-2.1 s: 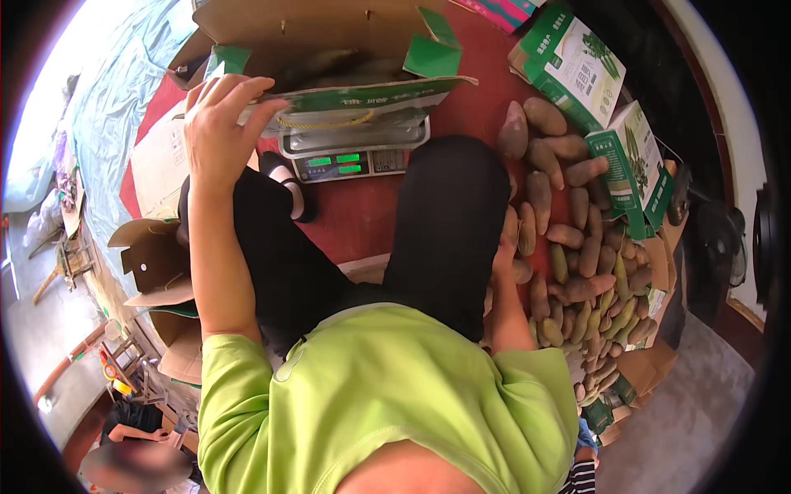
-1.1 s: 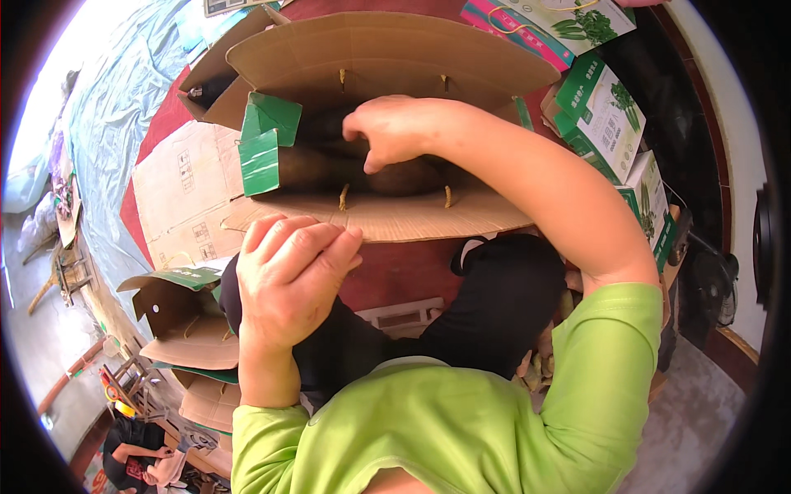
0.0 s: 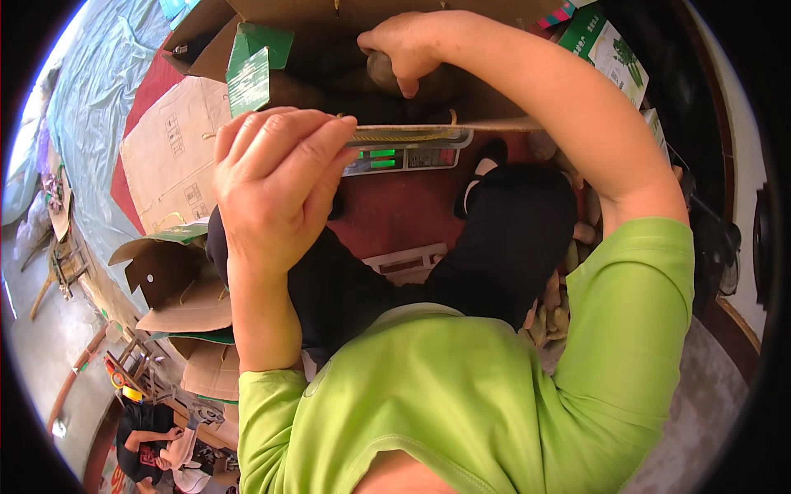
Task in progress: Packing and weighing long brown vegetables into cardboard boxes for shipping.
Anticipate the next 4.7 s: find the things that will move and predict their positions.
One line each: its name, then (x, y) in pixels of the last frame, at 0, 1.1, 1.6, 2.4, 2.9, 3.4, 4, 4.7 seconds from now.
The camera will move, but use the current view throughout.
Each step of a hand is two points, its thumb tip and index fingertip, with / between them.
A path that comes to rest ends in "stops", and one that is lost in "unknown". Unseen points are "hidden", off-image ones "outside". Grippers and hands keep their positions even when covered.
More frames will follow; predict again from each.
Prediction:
green cardboard box with yellow handles: (383, 68) (404, 61) (404, 61) (404, 61) (384, 48) (327, 55) (167, 160) (180, 171)
long brown vegetable: (386, 70) (504, 29) (614, 188) hidden hidden hidden hidden hidden
left hand: (348, 151)/(347, 126) (309, 120)/(308, 100) (265, 104)/(264, 88) (187, 72)/(198, 73) (222, 58)/(250, 67) (172, 92)/(212, 87) (85, 221)/(108, 206) (92, 224)/(92, 215)
right hand: (415, 94)/(373, 55) (568, 32)/outside (601, 200)/(622, 190) (559, 99)/(549, 86) (526, 80)/(514, 65) (523, 47)/(506, 18) (240, 108)/(233, 80) (310, 93)/(306, 79)

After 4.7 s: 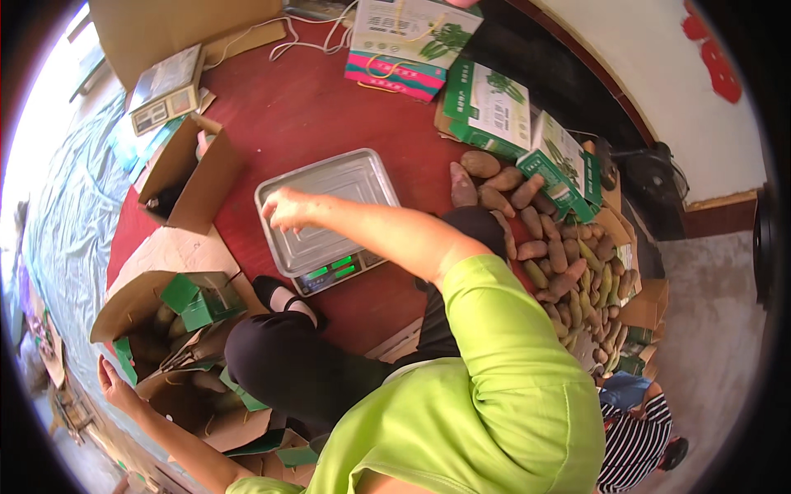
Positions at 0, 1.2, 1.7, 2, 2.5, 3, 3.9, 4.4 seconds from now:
green cardboard box with yellow handles: (486, 109) (486, 109) (486, 109) (490, 104) (521, 106) (539, 114) (375, 130) (358, 185)
left hand: (104, 360)/(102, 352) (370, 263)/(366, 244) (377, 262)/(372, 240) (383, 262)/(379, 236) (388, 257)/(387, 230) (370, 221)/(366, 178) (253, 220)/(258, 210) (317, 222)/(318, 216)
right hand: (273, 226)/(265, 216) (472, 174)/(471, 169) (464, 145)/(466, 142) (470, 138)/(472, 137) (547, 109)/(547, 103) (599, 113)/(596, 100) (457, 98)/(449, 91) (425, 147)/(415, 142)

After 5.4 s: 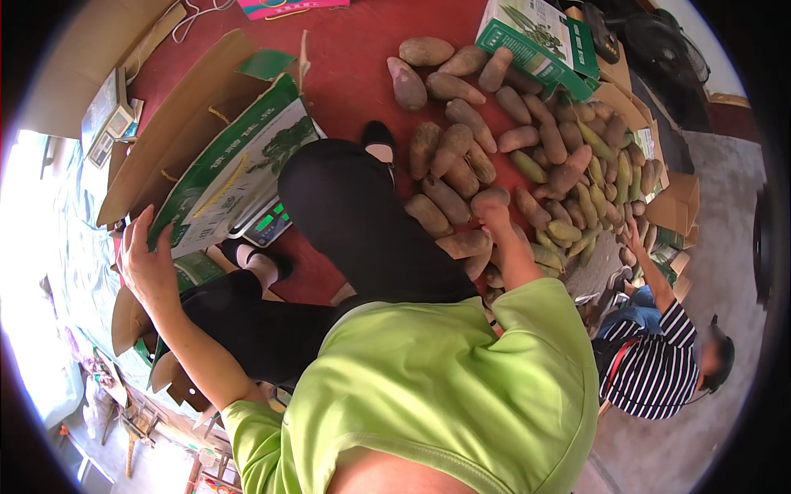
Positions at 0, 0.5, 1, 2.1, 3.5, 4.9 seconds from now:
green cardboard box with yellow handles: (210, 148) (217, 149) (213, 142) (192, 176) (216, 153) (200, 161)
long brown vegetable: (451, 147) (451, 147) (454, 143) (207, 113) hidden hidden
long brown vegetable: (491, 200) (491, 200) (491, 200) (491, 200) (488, 199) (391, 61)
left hand: (161, 225)/(149, 209) (164, 235)/(161, 229) (166, 234)/(164, 229) (169, 229)/(168, 225) (161, 233)/(158, 226) (171, 230)/(167, 228)
right hand: (478, 205)/(476, 202) (451, 176)/(454, 176) (438, 152)/(451, 153) (224, 86)/(230, 61) (485, 208)/(485, 214) (447, 65)/(422, 44)

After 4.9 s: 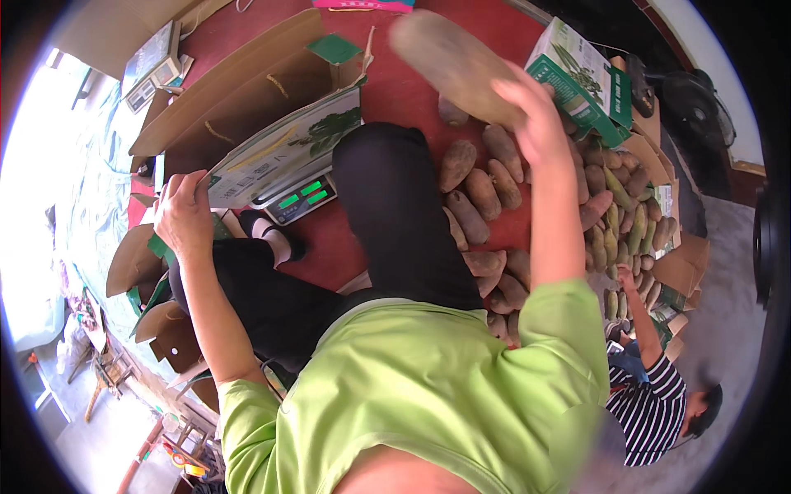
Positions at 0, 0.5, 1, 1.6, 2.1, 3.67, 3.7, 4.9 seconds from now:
green cardboard box with yellow handles: (253, 117) (245, 110) (260, 113) (250, 111) (253, 116) (233, 117) (232, 121) (243, 116)
long brown vegetable: (457, 68) (230, 130) hidden hidden hidden hidden hidden hidden
small dark brown vegetable: hidden hidden hidden (503, 286) (508, 288) (326, 70) (351, 74) hidden
left hand: (203, 178)/(200, 175) (202, 180)/(199, 175) (190, 183)/(188, 175) (181, 183)/(177, 177) (178, 182)/(173, 177) (187, 186)/(187, 178) (188, 186)/(187, 178) (174, 186)/(170, 180)
right hand: (503, 84)/(482, 62) (230, 114)/(245, 101) (442, 103)/(438, 92) (509, 273)/(508, 271) (508, 305)/(522, 292) (305, 80)/(307, 58) (338, 82)/(341, 62) (491, 259)/(492, 263)

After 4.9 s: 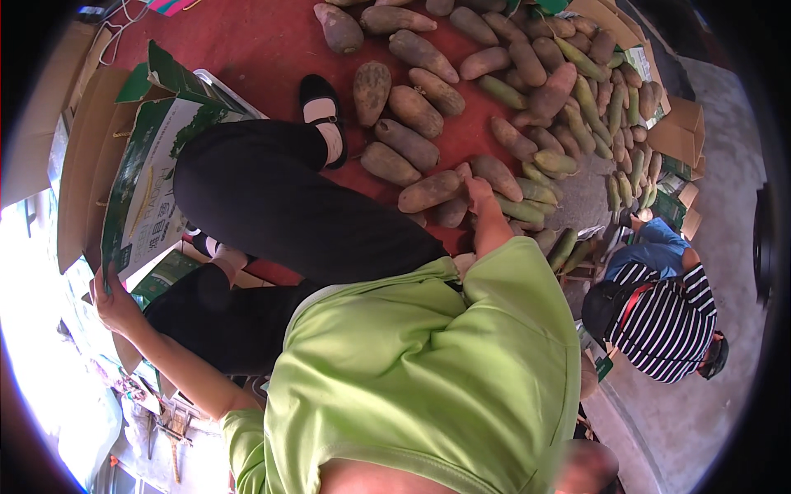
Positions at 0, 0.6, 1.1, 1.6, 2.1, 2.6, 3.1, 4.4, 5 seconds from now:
green cardboard box with yellow handles: (134, 167) (135, 163) (131, 176) (122, 184) (131, 161) (134, 163) (131, 161) (116, 176) (111, 190)
long brown vegetable: (430, 191) (429, 192) (391, 138) (88, 116) hidden hidden hidden hidden hidden
long green vegetable: hidden hidden (480, 165) (480, 165) (480, 165) (480, 165) (486, 155) hidden (156, 146)
left hand: (110, 265)/(106, 262) (112, 264)/(107, 259) (116, 256)/(112, 251) (115, 256)/(112, 250) (115, 257)/(111, 250) (114, 257)/(111, 250) (115, 257)/(113, 249) (115, 252)/(114, 247) (122, 269)/(117, 261)
right hand: (463, 176)/(467, 179) (448, 177)/(452, 172) (399, 145)/(404, 112) (73, 132)/(73, 50) (240, 75)/(237, 57) (454, 141)/(468, 120) (521, 151)/(548, 146) unknown

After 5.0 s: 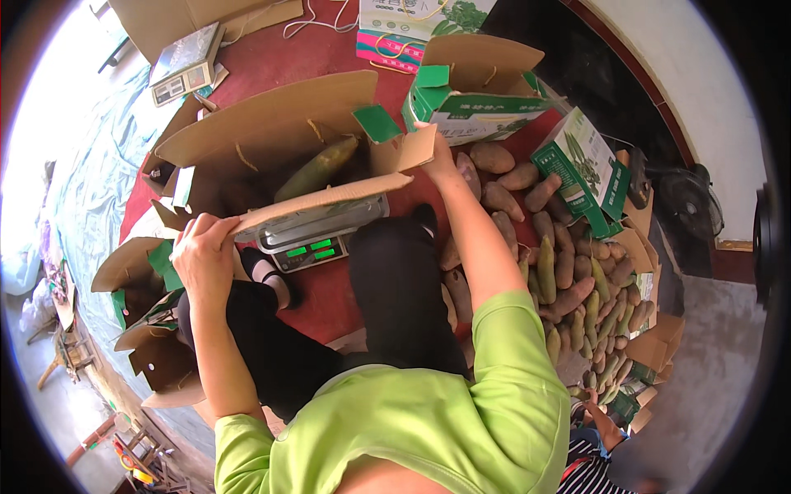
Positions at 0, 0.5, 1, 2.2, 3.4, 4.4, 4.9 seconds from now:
green cardboard box with yellow handles: (290, 161) (307, 152) (305, 153) (305, 164) (317, 157) (307, 178) (318, 185)
green cardboard box with yellow handles: (476, 93) (497, 89) (503, 89) (540, 89) (540, 89) (540, 89) hidden
long green vegetable: hidden hidden hidden hidden (487, 277) (503, 222) (434, 133)
left hand: (236, 228)/(237, 217) (239, 230)/(244, 213) (235, 232)/(241, 213) (216, 227)/(225, 205) (235, 215)/(238, 204) (245, 211)/(246, 205) (247, 208)/(248, 201)
right hand: (413, 135)/(417, 124) (403, 113)/(437, 98) (438, 90)/(460, 90) (506, 141)/(515, 145) (470, 291)/(487, 298) (497, 256)/(500, 239) (415, 133)/(422, 92)

